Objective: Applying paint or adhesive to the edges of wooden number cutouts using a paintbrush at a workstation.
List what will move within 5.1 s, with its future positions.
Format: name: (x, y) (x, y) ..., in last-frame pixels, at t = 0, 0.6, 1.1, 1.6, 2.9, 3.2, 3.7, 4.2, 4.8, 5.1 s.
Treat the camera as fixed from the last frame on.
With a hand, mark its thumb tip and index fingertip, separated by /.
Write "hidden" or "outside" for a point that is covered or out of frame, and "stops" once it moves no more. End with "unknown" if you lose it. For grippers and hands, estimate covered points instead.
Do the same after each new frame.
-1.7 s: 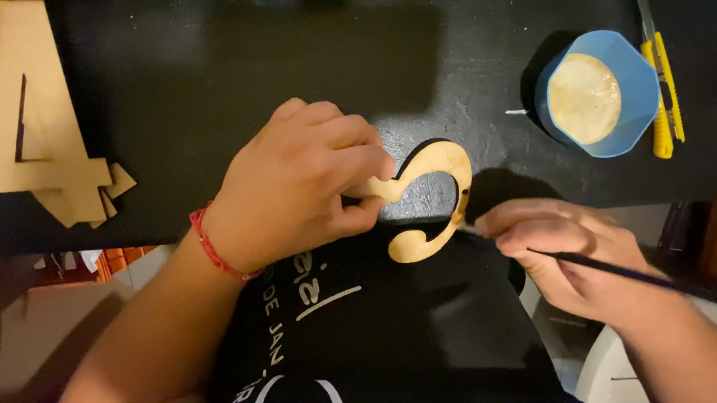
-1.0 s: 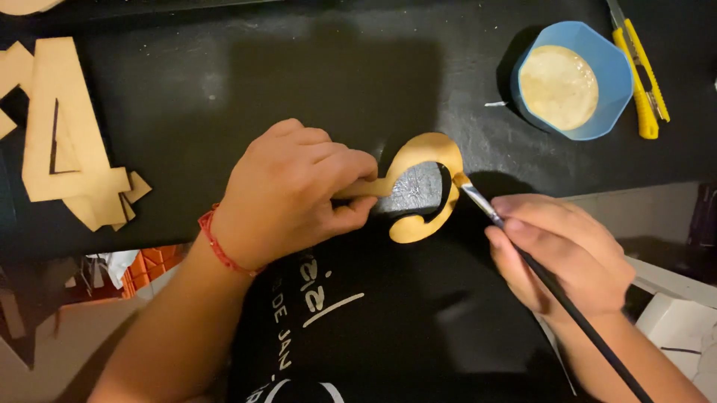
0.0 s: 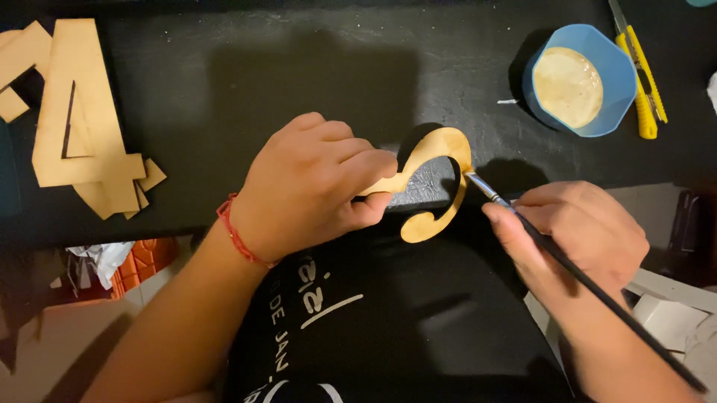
wooden number 2 cutout: (401, 180) (401, 176) (401, 179) (403, 180) (398, 167) stops
black-handled paintbrush: (580, 275) (614, 259) (592, 277) (585, 264) (522, 326) (535, 315) (558, 268) (526, 312) (563, 285) (561, 272)
left hand: (379, 177)/(372, 179) (383, 188)/(380, 171) (380, 187)/(379, 175) (380, 185)/(381, 175) (381, 178)/(378, 161) (379, 176)/(373, 164) stops
right hand: (489, 208)/(521, 226) (558, 232)/(563, 232) (502, 244)/(501, 240) (505, 211)/(510, 214) (462, 274)/(463, 276) (475, 275)/(472, 271) (479, 234)/(484, 232) (470, 268)/(470, 270) (480, 243)/(485, 261) (481, 240)/(489, 248)

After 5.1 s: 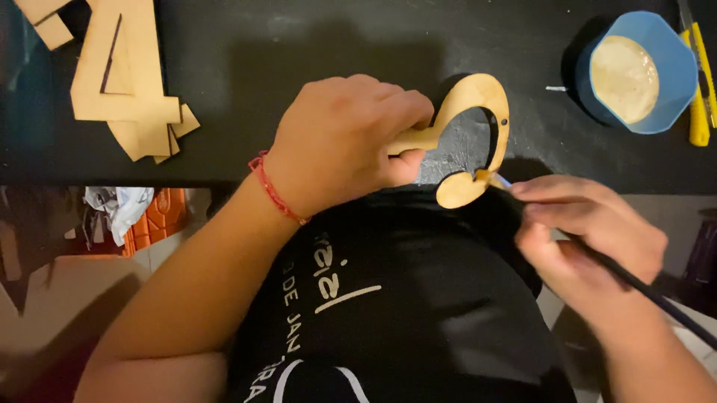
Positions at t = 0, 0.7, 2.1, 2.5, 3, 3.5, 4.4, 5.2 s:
wooden number 2 cutout: (432, 137) (428, 138) (485, 169) stops
black-handled paintbrush: (596, 256) (570, 285) outside outside outside outside outside outside
blue plastic cup of glue: (636, 73) (636, 73) (636, 73) (703, 81) (707, 80) (710, 95) outside outside
left hand: (411, 152)/(403, 132) (415, 150)/(405, 129) (553, 135)/outside (664, 147)/outside (673, 139)/outside (655, 158)/outside (659, 156)/outside (706, 119)/outside
right hand: (512, 218)/(518, 226) (480, 217)/(481, 229) outside outside outside outside outside outside

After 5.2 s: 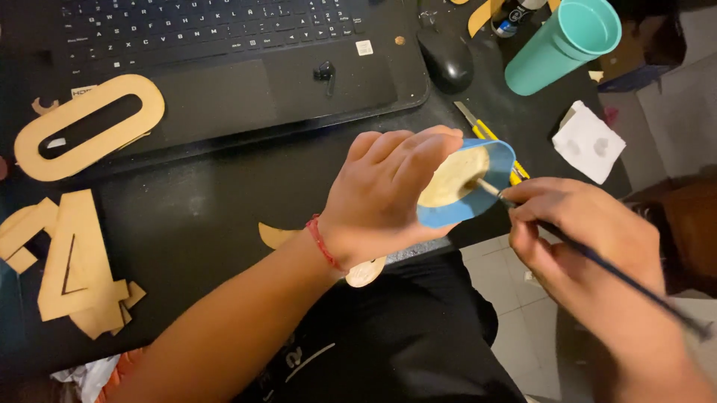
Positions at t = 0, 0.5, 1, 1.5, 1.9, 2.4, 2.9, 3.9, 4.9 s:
wooden number 2 cutout: (358, 269) (358, 269) (358, 269) (358, 269) (358, 269) (358, 269) (358, 269) (322, 238) (316, 232)
black-handled paintbrush: (583, 250) (547, 284) (550, 272) (601, 266) (608, 242) (588, 259) (575, 236) (444, 220) (412, 182)
blue plastic cup of glue: (464, 182) (464, 184) (470, 191) (467, 187) (467, 197) (466, 199) (451, 176) (451, 158) (451, 158)
left hand: (465, 205)/(453, 148) (458, 198)/(454, 147) (461, 207)/(460, 153) (458, 217)/(458, 150) (457, 238)/(463, 156) (467, 235)/(464, 159) (453, 230)/(443, 143) (321, 250)/(311, 234) (312, 246)/(300, 239)
right hand: (513, 218)/(518, 229) (500, 233)/(503, 246) (505, 235)/(504, 248) (534, 230)/(549, 235) (544, 230)/(565, 226) (528, 238)/(537, 238) (581, 240)/(580, 230) (385, 205)/(391, 207) (364, 187)/(370, 193)

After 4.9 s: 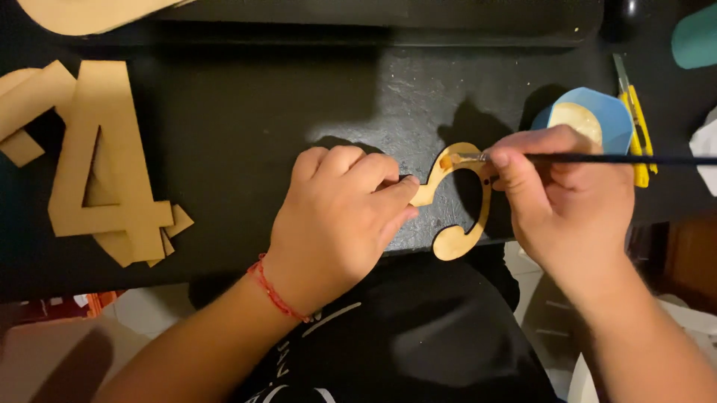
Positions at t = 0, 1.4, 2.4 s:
black-handled paintbrush: (583, 159) (620, 164) (591, 269)
left hand: (414, 208)/(405, 197) (409, 217)/(407, 205) (383, 185)/(386, 169)
right hand: (502, 147)/(502, 157) (524, 151)/(515, 167) (605, 302)/(548, 266)

